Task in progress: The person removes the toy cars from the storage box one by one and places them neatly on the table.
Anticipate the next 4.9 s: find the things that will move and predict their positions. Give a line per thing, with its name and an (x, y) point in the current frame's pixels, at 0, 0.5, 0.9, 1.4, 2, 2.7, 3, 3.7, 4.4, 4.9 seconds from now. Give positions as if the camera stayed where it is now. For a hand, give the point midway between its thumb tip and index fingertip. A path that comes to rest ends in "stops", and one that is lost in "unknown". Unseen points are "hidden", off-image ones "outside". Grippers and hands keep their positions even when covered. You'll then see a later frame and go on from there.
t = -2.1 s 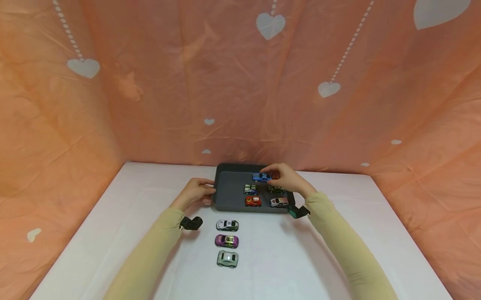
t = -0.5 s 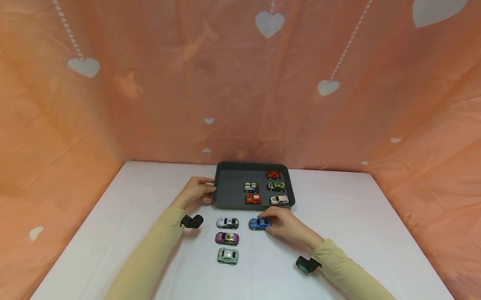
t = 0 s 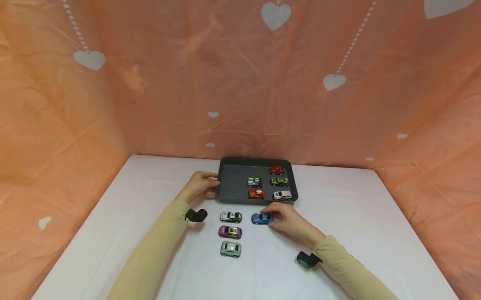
right hand: (261, 219) (264, 215) (264, 203) (262, 186) (255, 175) (253, 176) (253, 178) (251, 182) (251, 181) (253, 178)

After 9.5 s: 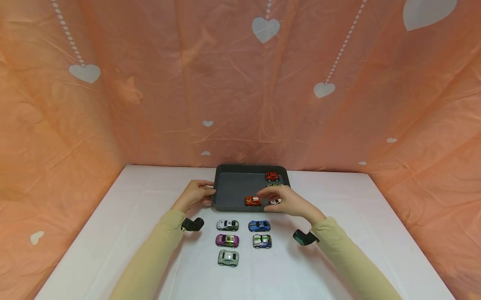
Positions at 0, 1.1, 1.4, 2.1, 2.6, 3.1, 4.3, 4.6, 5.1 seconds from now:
orange-red toy car with white markings: (253, 201) (253, 201) (252, 200) (253, 200) (253, 200) (254, 200) (264, 201) (266, 215) (269, 234)
right hand: (258, 203) (250, 198) (249, 199) (249, 200) (250, 200) (250, 201) (260, 202) (263, 215) (269, 235)

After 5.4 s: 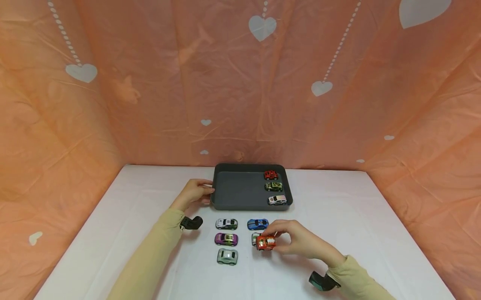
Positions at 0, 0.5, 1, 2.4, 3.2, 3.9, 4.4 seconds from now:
orange-red toy car with white markings: (266, 242) (263, 252) (263, 255) stops
right hand: (264, 243) (261, 254) (262, 256) (264, 250) (271, 193) (270, 171) (267, 172)

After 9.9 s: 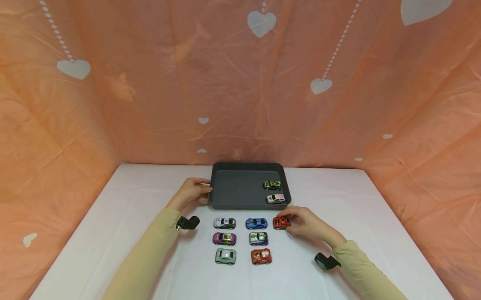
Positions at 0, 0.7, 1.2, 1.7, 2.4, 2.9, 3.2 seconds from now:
right hand: (280, 224) (282, 220) (281, 204) (275, 189) (270, 181) stops

